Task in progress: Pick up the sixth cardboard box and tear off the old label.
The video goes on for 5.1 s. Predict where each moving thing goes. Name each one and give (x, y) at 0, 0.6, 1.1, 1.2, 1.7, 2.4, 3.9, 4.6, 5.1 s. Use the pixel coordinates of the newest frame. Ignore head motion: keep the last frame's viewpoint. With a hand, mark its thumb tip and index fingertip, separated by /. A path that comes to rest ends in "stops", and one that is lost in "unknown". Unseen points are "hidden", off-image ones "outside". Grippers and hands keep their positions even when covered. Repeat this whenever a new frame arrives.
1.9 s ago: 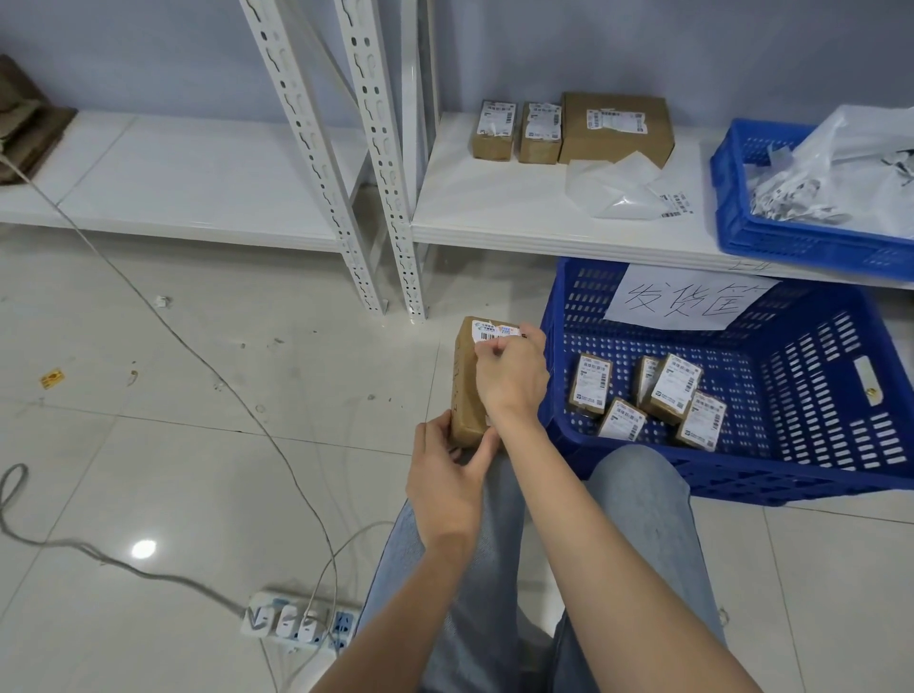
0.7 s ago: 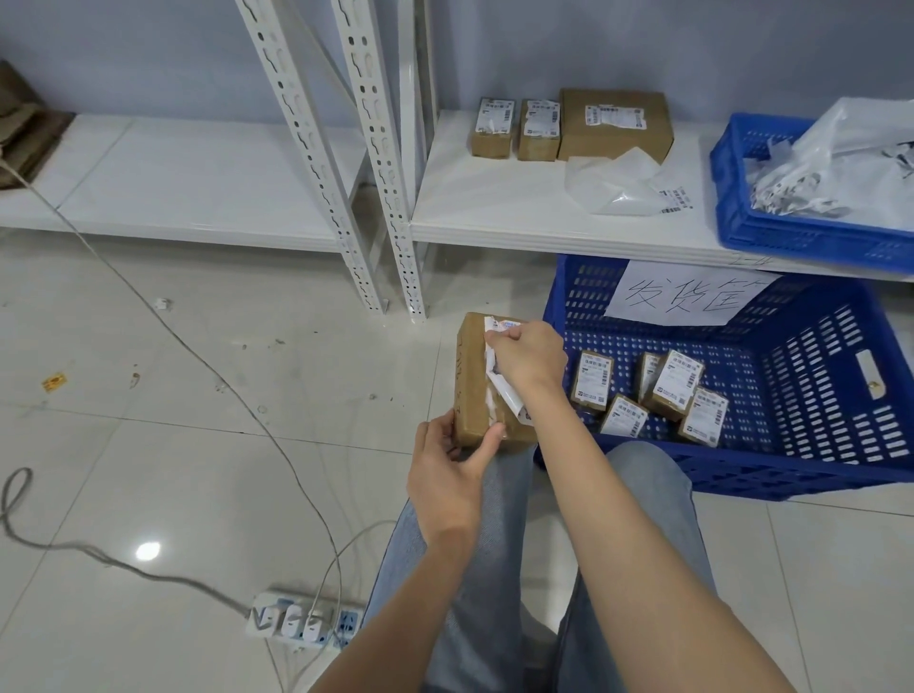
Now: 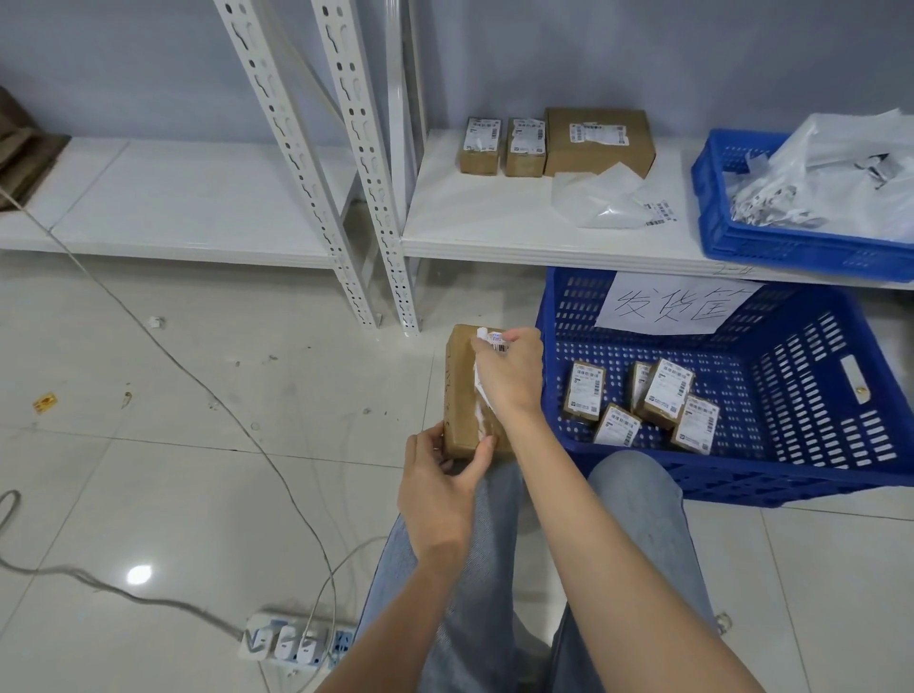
right hand: (476, 339)/(488, 345) (478, 340)/(477, 361) (486, 348)/(487, 361) (486, 349)/(491, 356) (490, 343)/(500, 340) (457, 304)/(477, 351) (520, 339)/(507, 315) (503, 341)/(494, 337) (516, 341)/(508, 341)

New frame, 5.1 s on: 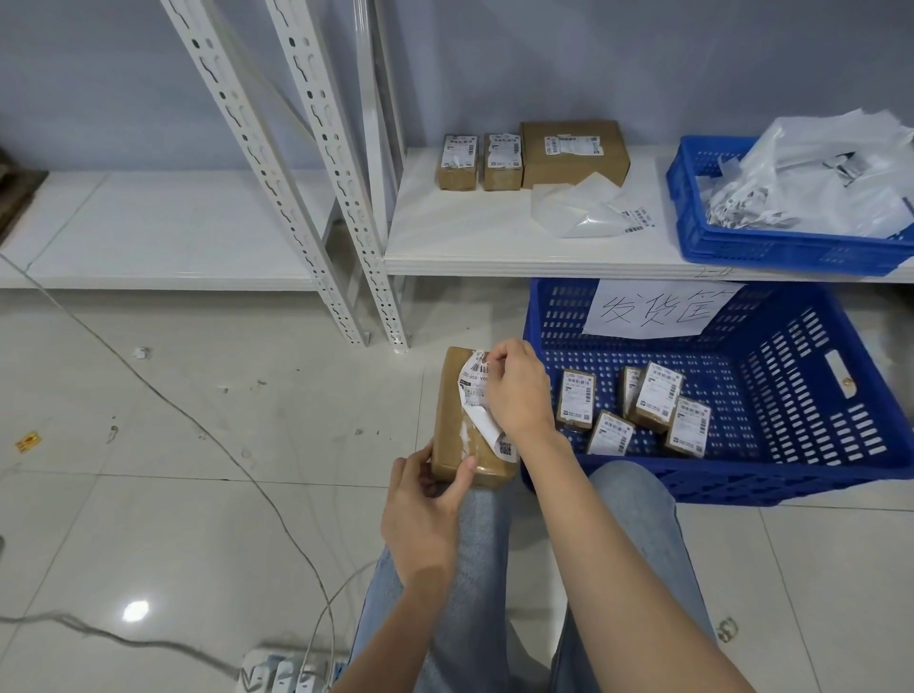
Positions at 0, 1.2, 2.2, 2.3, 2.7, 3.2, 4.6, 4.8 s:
right hand: (498, 359)/(490, 358) (506, 363)/(497, 352) (509, 374)/(514, 337) (510, 373)/(514, 344) (514, 366)/(513, 360) (517, 359)/(514, 360) (496, 376)/(507, 360) (492, 373)/(507, 332)

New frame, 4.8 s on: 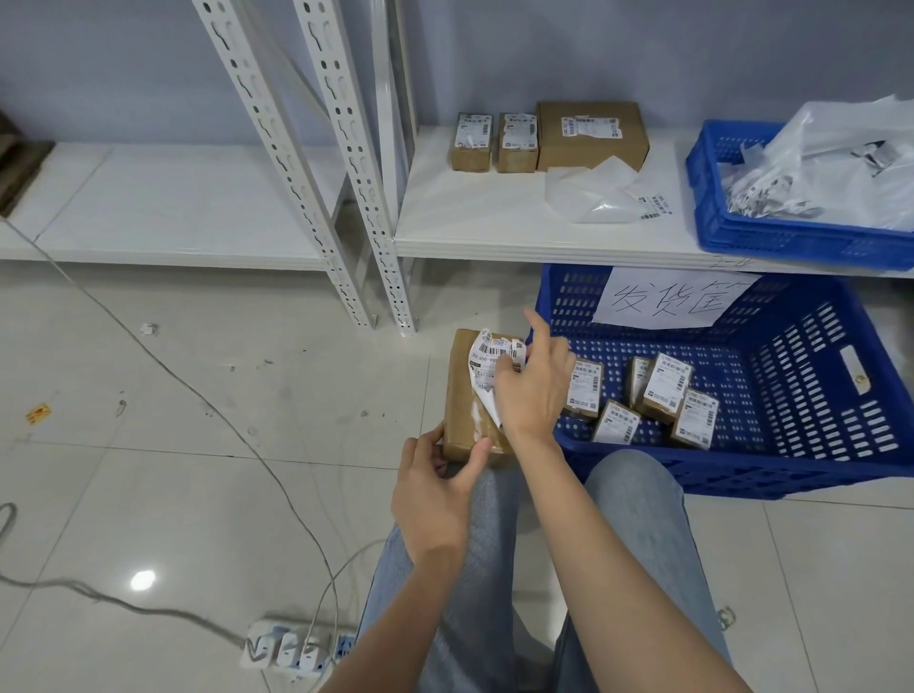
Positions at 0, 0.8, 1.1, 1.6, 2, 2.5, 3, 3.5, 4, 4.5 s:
white shipping label: (490, 372) (488, 380) (492, 382) (488, 352) (487, 360) (486, 349) (489, 347) (488, 361) (489, 374) (490, 358)
right hand: (505, 357)/(522, 315) (513, 349)/(503, 351) (514, 352)/(503, 356) (453, 349)/(505, 339) (476, 358)/(477, 383) (466, 351)/(481, 365) (470, 351)/(478, 366) (484, 351)/(484, 373) (491, 361)/(492, 379) (453, 358)/(486, 372)

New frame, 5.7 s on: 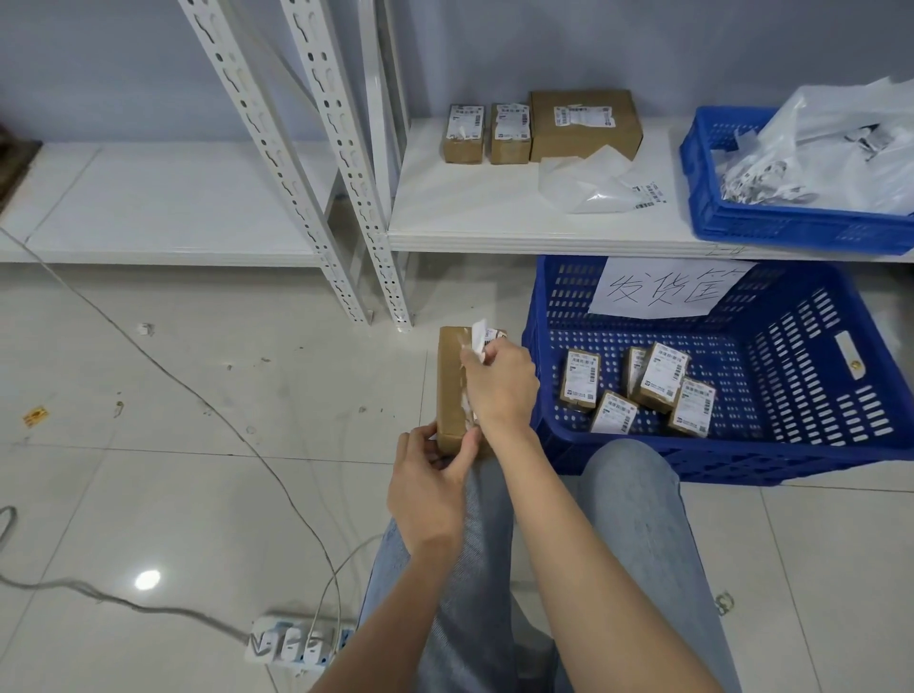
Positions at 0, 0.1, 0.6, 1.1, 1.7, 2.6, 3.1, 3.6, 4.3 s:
white shipping label: (478, 350) (482, 350) (492, 369) (494, 373) (488, 376) stops
right hand: (468, 342)/(478, 363) (482, 343)/(484, 367) (497, 350)/(496, 369) (494, 349)/(515, 345) (509, 354)/(507, 337) (511, 343)/(510, 344) (499, 343)/(495, 342) (500, 354)/(529, 300) (496, 347)/(494, 353)

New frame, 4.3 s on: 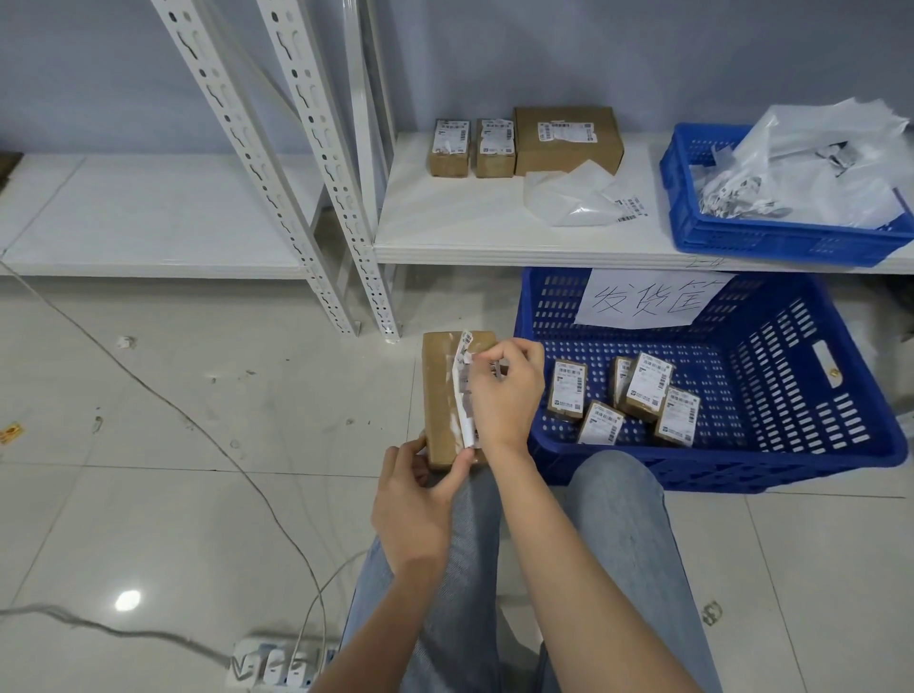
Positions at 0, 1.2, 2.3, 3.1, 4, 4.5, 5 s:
white shipping label: (466, 386) (473, 364) (481, 380) (485, 387) (486, 394) (481, 390) (480, 378)
left hand: (470, 447)/(437, 438) (464, 442)/(438, 444) (464, 444)/(438, 441) (464, 442)/(437, 437) (461, 443)/(436, 441) (457, 439)/(434, 444) (452, 441)/(433, 446)
right hand: (479, 360)/(477, 367) (431, 362)/(485, 346) (496, 357)/(502, 356) (499, 364)/(494, 360) (498, 362)/(517, 339) (500, 365)/(488, 351) (452, 387)/(480, 387)

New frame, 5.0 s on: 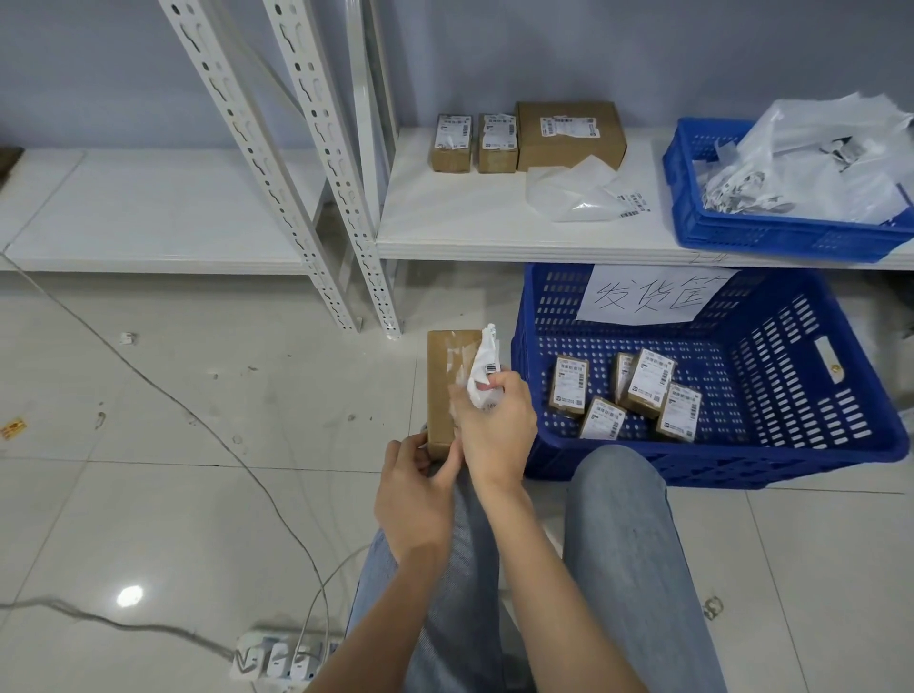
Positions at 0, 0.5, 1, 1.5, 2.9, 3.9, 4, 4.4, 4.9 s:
right hand: (456, 381)/(484, 381) (478, 380)/(487, 391) (485, 377)/(491, 391) (459, 380)/(498, 379) (490, 391)/(501, 406) (490, 398)/(503, 406) (493, 394)/(505, 402) (507, 381)/(513, 389) (454, 361)/(494, 359)

